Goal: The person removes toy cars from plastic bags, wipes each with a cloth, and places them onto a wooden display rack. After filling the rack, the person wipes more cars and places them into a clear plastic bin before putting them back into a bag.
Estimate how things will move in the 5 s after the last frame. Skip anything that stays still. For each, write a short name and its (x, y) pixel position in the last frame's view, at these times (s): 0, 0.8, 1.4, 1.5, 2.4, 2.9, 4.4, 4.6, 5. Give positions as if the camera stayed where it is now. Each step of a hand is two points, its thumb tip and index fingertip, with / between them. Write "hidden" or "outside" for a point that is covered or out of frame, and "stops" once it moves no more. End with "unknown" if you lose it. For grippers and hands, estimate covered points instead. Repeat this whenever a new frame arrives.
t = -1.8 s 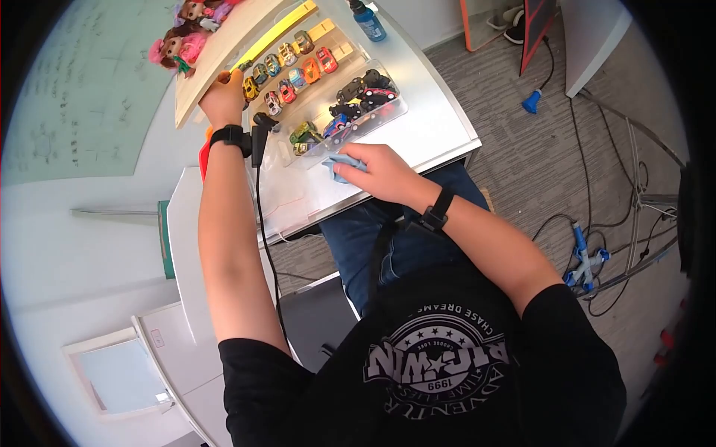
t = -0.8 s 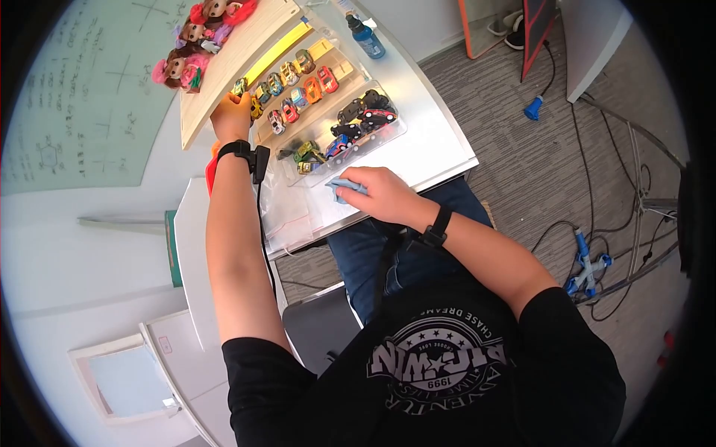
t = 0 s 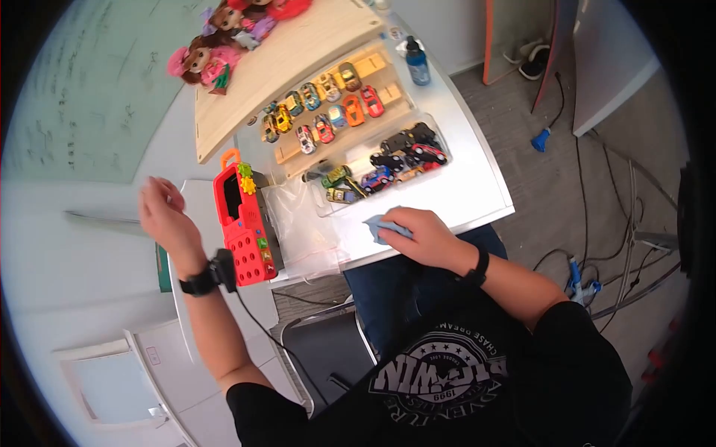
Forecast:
light blue cloth: (386, 228) (382, 226) (382, 222) (382, 223) (383, 229) (383, 232) (393, 207) (393, 206) (387, 226)
small purple doll: hidden hidden hidden hidden (163, 113) (182, 82) (181, 93) stops
yellow-green toy car: (355, 187) (355, 187) (355, 187) (355, 187) (355, 187) (355, 187) hidden (364, 206) (367, 209)
left hand: (157, 174)/(173, 186) (233, 80)/(239, 78) (229, 94)/(240, 89) (219, 100)/(226, 92) (155, 109)/(163, 92) (188, 89)/(184, 68) (361, 195)/(354, 184) (375, 222)/(352, 203) (378, 230)/(351, 200)
right hand: (383, 236)/(382, 226) (381, 236)/(379, 226) (384, 233)/(381, 224) (383, 232)/(381, 223) (382, 237)/(380, 226) (383, 240)/(380, 227) (395, 208)/(388, 200) (390, 209)/(385, 199) (376, 236)/(376, 223)

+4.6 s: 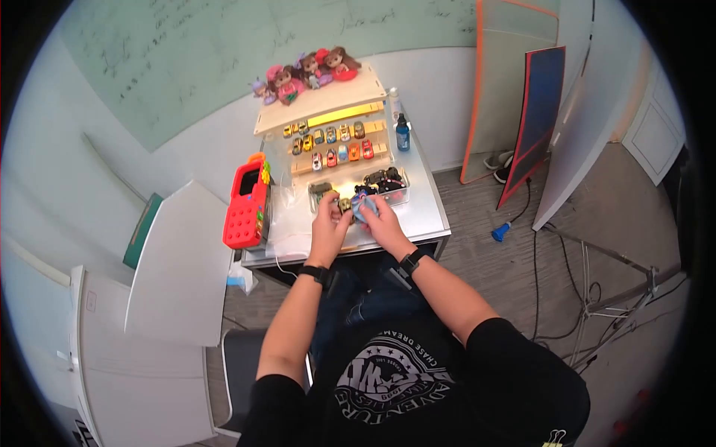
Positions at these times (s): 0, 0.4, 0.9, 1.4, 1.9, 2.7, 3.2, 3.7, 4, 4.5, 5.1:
light blue cloth: (364, 207) (356, 220) (359, 214) (358, 215) (352, 217) (358, 209) (359, 209) (351, 224) (355, 217) (355, 220) (350, 222)
yellow-green toy car: (343, 206) (344, 214) (348, 221) (349, 223) (343, 226) (349, 219) (353, 221) (342, 211) (348, 216) (344, 217) (336, 218)
left hand: (349, 213)/(338, 196) (348, 227)/(336, 201) (351, 231)/(343, 207) (353, 230)/(346, 216) (352, 231)/(339, 211) (350, 227)/(346, 221) (351, 227)/(349, 220) (336, 219)/(341, 216) (344, 224)/(347, 221) (340, 226)/(342, 211) (328, 220)/(331, 213)
right hand: (361, 206)/(359, 202) (347, 224)/(349, 218) (350, 218)/(354, 211) (348, 220)/(352, 213) (345, 219)/(351, 214) (352, 215)/(349, 213) (354, 211)/(351, 212) (345, 226)/(347, 210) (349, 218)/(352, 213) (346, 227)/(351, 218) (345, 230)/(344, 214)

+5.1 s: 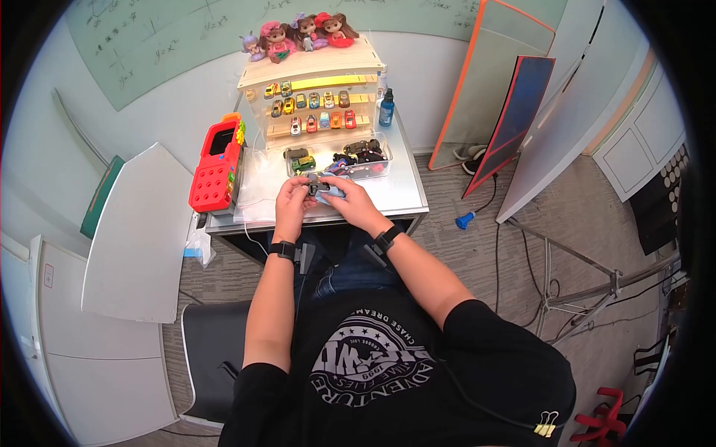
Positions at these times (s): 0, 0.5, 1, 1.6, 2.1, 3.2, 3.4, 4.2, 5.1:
light blue cloth: (329, 190) (336, 184) (336, 187) (338, 188) (338, 189) (341, 177) (341, 178) (338, 190) (334, 192)
yellow-green toy car: (313, 186) (318, 188) (318, 189) (323, 191) (322, 192) (333, 189) (336, 190) (305, 107) hidden
left hand: (305, 186)/(308, 180) (325, 195)/(322, 182) (325, 197)/(323, 181) (318, 187)/(320, 186) (314, 185)/(321, 190) (328, 197)/(325, 190) (331, 202)/(330, 191) (303, 118)/(292, 109) (313, 81)/(303, 75)
right hand: (324, 197)/(323, 180) (330, 186)/(331, 179) (329, 189)/(330, 181) (329, 191)/(330, 183) (329, 191)/(329, 186) (339, 177)/(333, 176) (340, 176)/(335, 176) (330, 193)/(328, 188) (328, 198)/(326, 190)

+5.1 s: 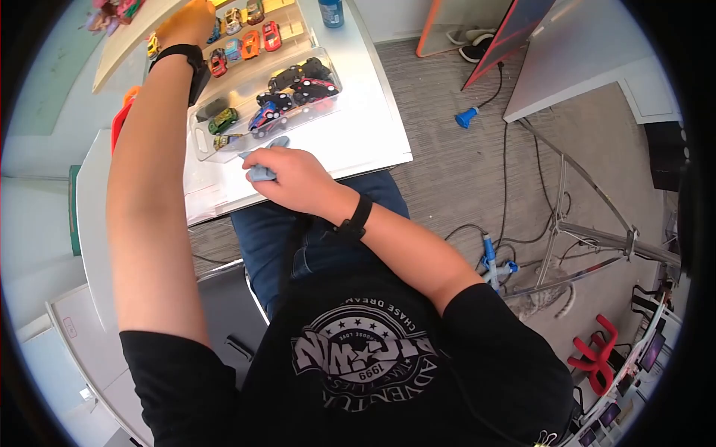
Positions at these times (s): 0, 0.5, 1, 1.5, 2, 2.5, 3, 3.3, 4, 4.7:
dark green toy car: (224, 120) (224, 120) (224, 120) (232, 119) (210, 100) (256, 159) stops
left hand: (207, 3)/outside (205, 6)/(188, 2) (206, 23)/(189, 29) (222, 124)/(216, 115) (210, 125)/(199, 111) (256, 175)/(250, 167) (260, 183)/(254, 154) stops
right hand: (254, 181)/(250, 168) (254, 181)/(247, 162) (255, 180)/(248, 163) (253, 179)/(250, 164) (258, 160)/(252, 149) (251, 162)/(247, 142) (241, 184)/(245, 157) (248, 165)/(250, 152) (244, 173)/(245, 159) (248, 167)/(248, 153)

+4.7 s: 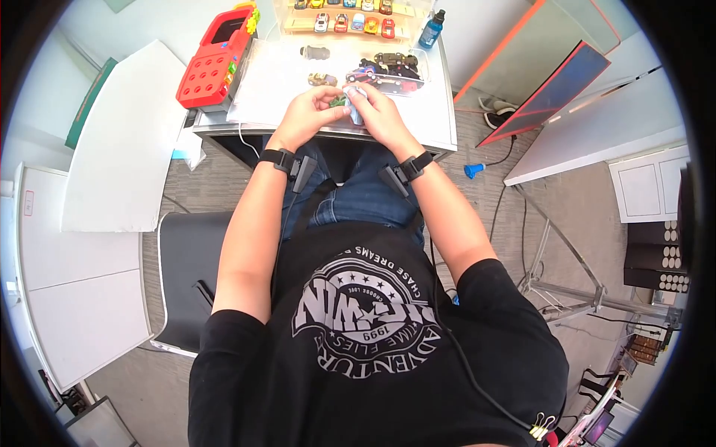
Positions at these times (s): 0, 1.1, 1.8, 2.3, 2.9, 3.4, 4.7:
dark green toy car: (339, 102) (345, 92) (342, 95) (340, 96) (335, 93) (350, 91) (364, 100)
left hand: (345, 110)/(342, 93) (339, 102)/(340, 94) (337, 105)/(343, 93) (331, 97)/(336, 83) (328, 99)/(332, 79) (338, 106)/(340, 93) (339, 106)/(361, 81)

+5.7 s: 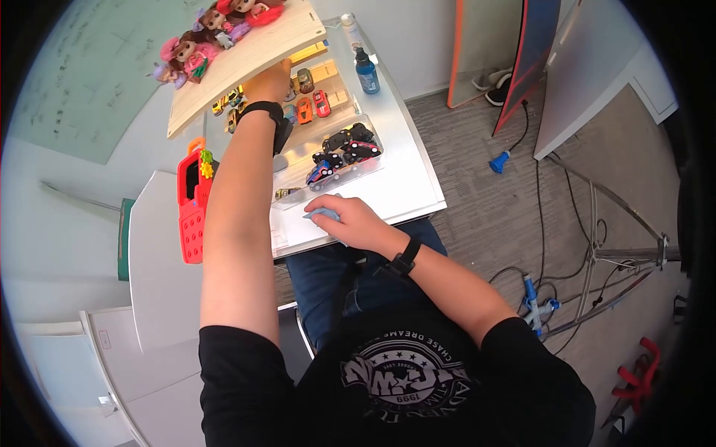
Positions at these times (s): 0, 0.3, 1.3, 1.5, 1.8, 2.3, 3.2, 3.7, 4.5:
light blue cloth: (323, 213) (324, 214) (329, 198) (324, 204) (315, 216) (326, 200) (320, 208) stops
blue and red toy car: (323, 172) (323, 172) (304, 206) (313, 212) (314, 212) (317, 212) (304, 212) (308, 217) (304, 209)
left hand: (289, 57)/(272, 49) (298, 77)/(281, 68) (312, 220)/(304, 202) (316, 224)/(315, 215) (312, 228)/(315, 217) (314, 225)/(314, 212) (308, 222)/(306, 202) (311, 224)/(308, 209) (304, 220)/(305, 203)
right hand: (315, 218)/(310, 210) (315, 219)/(310, 211) (332, 203)/(320, 175) (326, 207)/(318, 177) (310, 221)/(306, 196) (324, 195)/(317, 189) (315, 213)/(312, 201) (308, 226)/(310, 206) (312, 216)/(310, 207)

